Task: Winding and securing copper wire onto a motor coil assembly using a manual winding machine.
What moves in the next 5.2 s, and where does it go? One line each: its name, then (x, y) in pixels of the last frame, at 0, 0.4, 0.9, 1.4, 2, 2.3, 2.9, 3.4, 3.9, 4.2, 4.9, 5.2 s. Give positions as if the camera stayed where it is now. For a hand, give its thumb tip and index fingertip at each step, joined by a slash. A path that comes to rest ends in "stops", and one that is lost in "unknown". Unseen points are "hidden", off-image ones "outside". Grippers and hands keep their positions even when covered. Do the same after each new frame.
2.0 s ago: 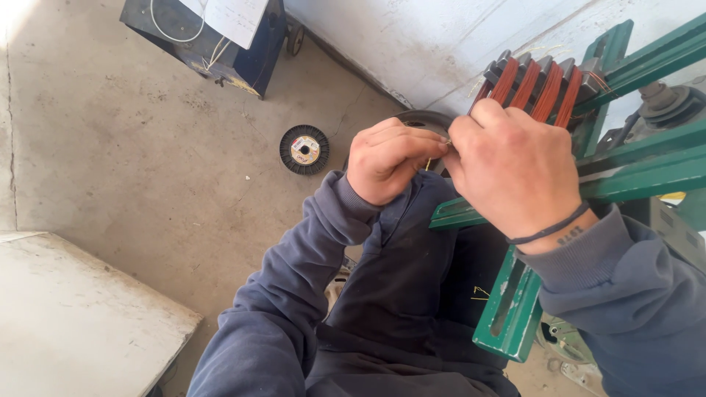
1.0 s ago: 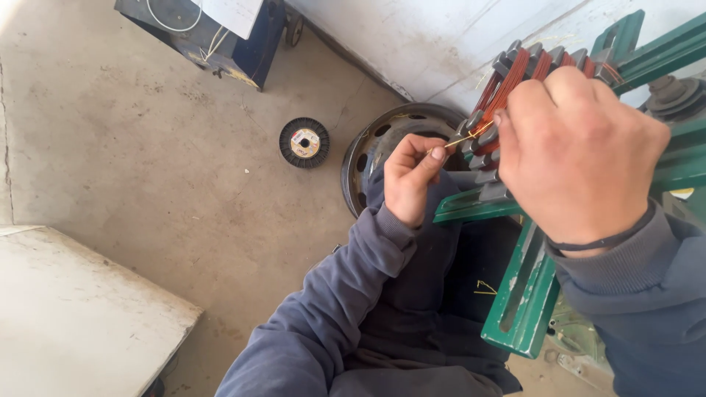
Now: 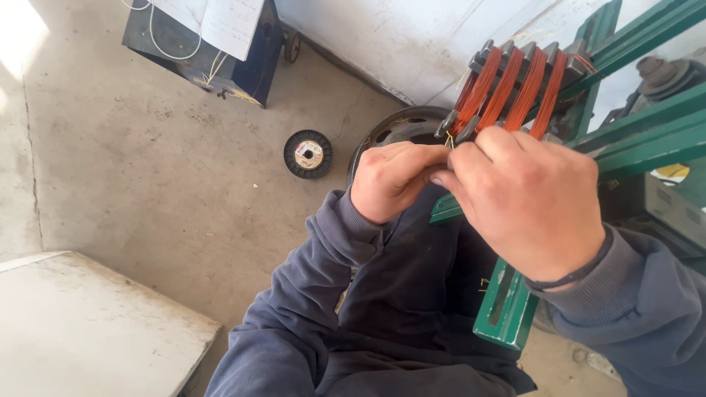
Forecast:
yellow tie string: (449, 143) (444, 146) (433, 140) (445, 150) (454, 138) (457, 128) stops
yellow tie string: (483, 285) (483, 285) (483, 285) (483, 285) (483, 285) (483, 285) (503, 280) (540, 302) (507, 287) (519, 302) (471, 303) (484, 295)
yellow tie string: hidden hidden hidden hidden hidden hidden hidden hidden hidden hidden (509, 298) (535, 305)
left hand: (438, 168)/(445, 151) (422, 157)/(424, 151) (413, 152)/(413, 142) (410, 155)/(419, 152) (419, 174)/(423, 161) (433, 268)/(431, 262) (510, 293)/(521, 278) (539, 352)/(558, 316) (500, 304)/(502, 293) (536, 320)/(552, 291) (436, 304)/(444, 299) (472, 334)/(485, 302)
right hand: (438, 178)/(468, 172) (448, 164)/(455, 145) (430, 145)/(448, 146) (438, 153)/(451, 150) (481, 159)/(496, 120) (604, 309)/(611, 297) (526, 301)/(531, 292) (540, 334)/(552, 329) (546, 305)/(542, 299) (540, 323)/(546, 314) (525, 325)/(535, 322) (490, 325)/(494, 321)

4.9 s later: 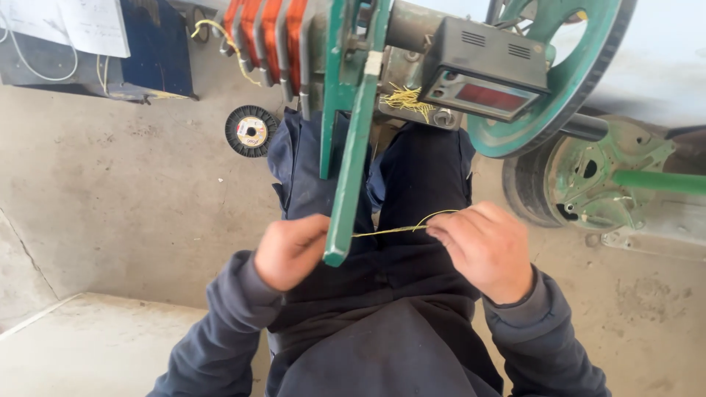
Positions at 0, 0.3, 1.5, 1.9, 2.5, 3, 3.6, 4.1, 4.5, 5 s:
yellow tie string: (388, 230) (392, 217) (269, 57) (269, 60) (275, 51) (256, 29) (240, 45) (261, 60) (281, 73) hidden
yellow tie string: (437, 215) (458, 214) (398, 236) stops
thin copper wire hook: hidden hidden hidden (274, 118) (267, 107) (260, 94) (266, 96) (262, 116) (260, 128) hidden
left hand: (336, 239)/(344, 232) (363, 257)/(364, 219) (228, 81)/(225, 72) (228, 70)/(225, 64) (239, 68)/(220, 58) (239, 65)/(218, 59) (237, 72)/(201, 56) (247, 97)/(215, 75) (246, 98)/(228, 71) (246, 111)/(240, 81)
right hand: (430, 233)/(433, 225) (392, 244)/(387, 237) unknown

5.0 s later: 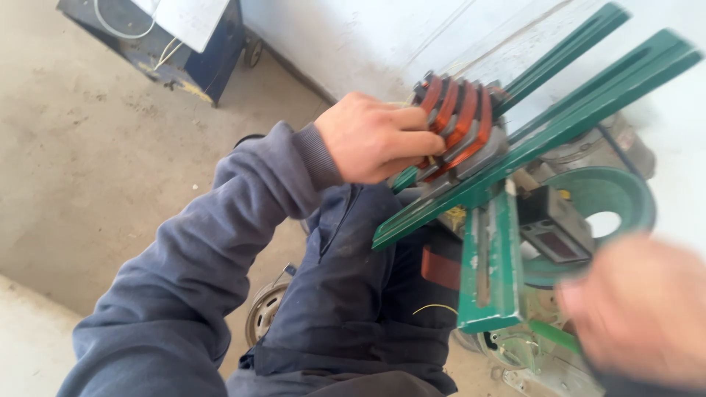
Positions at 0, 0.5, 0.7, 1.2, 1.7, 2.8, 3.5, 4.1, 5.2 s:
yellow tie string: hidden hidden hidden (403, 143) (398, 131) (425, 144) (413, 146) (407, 140) (421, 141)
left hand: (413, 161)/(440, 145) (412, 160)/(431, 149) (410, 160)/(426, 152) (398, 152)/(399, 143) (374, 144)/(377, 131) (415, 173)/(422, 156) (400, 160)/(402, 155) (394, 156)/(397, 152) (405, 153)/(415, 147)
right hand: (585, 259)/(589, 246) outside/(615, 390) (574, 285)/(570, 271) (416, 152)/(420, 130) (439, 138)/(444, 142) (440, 170)/(438, 161) (427, 148)/(434, 136) (420, 152)/(425, 142) (430, 139)/(438, 132)

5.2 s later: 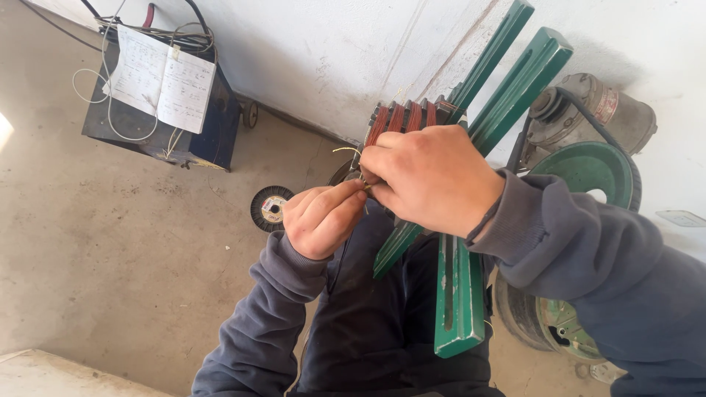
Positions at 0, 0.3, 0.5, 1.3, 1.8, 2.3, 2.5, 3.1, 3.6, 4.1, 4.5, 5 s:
yellow tie string: (365, 184) (367, 191) (374, 180) (382, 174) (374, 178) (368, 196) (369, 194) (368, 194) (369, 191) (384, 185) (360, 169) (360, 169)
yellow tie string: (488, 323) (488, 323) (488, 323) (488, 323) (488, 323) (488, 323) (488, 323) (488, 323) (488, 323) (488, 323) (488, 323) (474, 319)
left hand: (359, 195)/(360, 193) (360, 206)/(363, 199) (352, 215)/(366, 205) (368, 198)/(368, 194) (379, 204)/(376, 188) (361, 205)/(364, 198) (362, 205)/(364, 198) (360, 203)/(360, 197) (366, 207)/(366, 208) (363, 213)/(370, 207) (376, 292)/(376, 277) (449, 346)/(442, 341)
right hand: (371, 182)/(377, 172) (375, 179)/(385, 167) (386, 142)/(403, 142) (398, 137)/(415, 145) (379, 210)/(389, 196) (382, 198)/(391, 188) (379, 197)/(387, 187) (378, 188)/(390, 182) (381, 201)/(391, 193) (406, 150)/(423, 151) (547, 338)/(541, 321) (474, 323)/(478, 315)

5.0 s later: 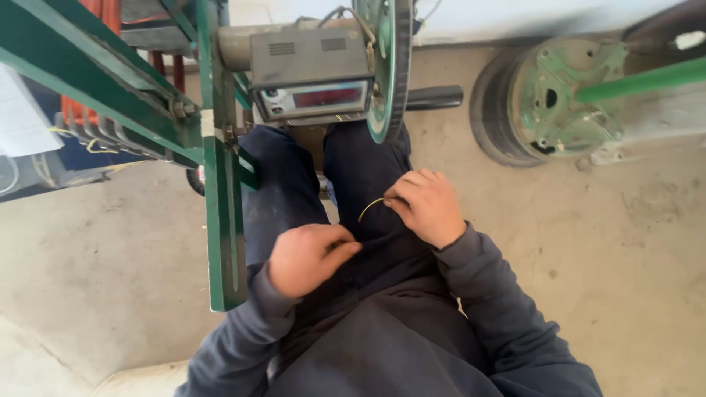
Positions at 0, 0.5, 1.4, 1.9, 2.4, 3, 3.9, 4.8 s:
yellow tie string: (373, 203) (349, 190) (362, 221) stops
left hand: (353, 242)/(348, 240) (345, 181)/(355, 179) (357, 229)/(350, 228) (357, 227)/(353, 223) (356, 220)/(351, 214) (358, 214)/(355, 213) (350, 212)/(349, 217) (356, 220)/(354, 213)
right hand: (389, 204)/(390, 193) (352, 213)/(354, 210) (370, 219)/(371, 220) (368, 217)/(368, 217) (370, 209)/(369, 210) (369, 216)/(369, 216) (372, 212)/(370, 209) (366, 221)/(370, 218)

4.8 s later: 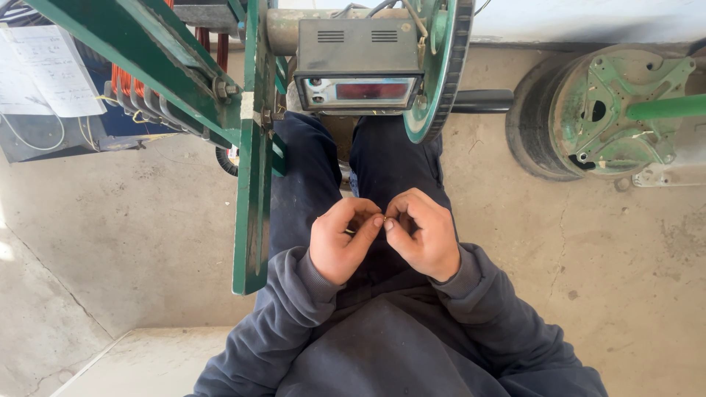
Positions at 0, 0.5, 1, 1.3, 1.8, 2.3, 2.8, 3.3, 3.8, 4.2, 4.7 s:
yellow tie string: (383, 216) (377, 220) (378, 221) (379, 220) (378, 219) (380, 217) (383, 220) (416, 222) (487, 148) (425, 214) (414, 199)
yellow tie string: hidden hidden hidden hidden hidden hidden hidden hidden (315, 203) (375, 209) (351, 224)
left hand: (380, 219)/(377, 212) (373, 222)/(373, 214) (373, 222)/(372, 215) (374, 220)/(372, 214) (372, 218)/(372, 207) (372, 217)/(373, 210) (373, 237)/(374, 231) (403, 331)/(404, 328) (351, 244)/(350, 213) (383, 235)/(380, 240) (303, 209)/(337, 227)
right hand: (389, 221)/(393, 218) (385, 220)/(390, 218) (382, 222)/(387, 218) (386, 221)/(387, 219) (387, 219)/(383, 218) (388, 217)/(384, 217) (396, 197)/(388, 199) (436, 146)/(431, 144) (498, 158)/(493, 154) (470, 189)/(464, 185) (460, 173)/(453, 162)

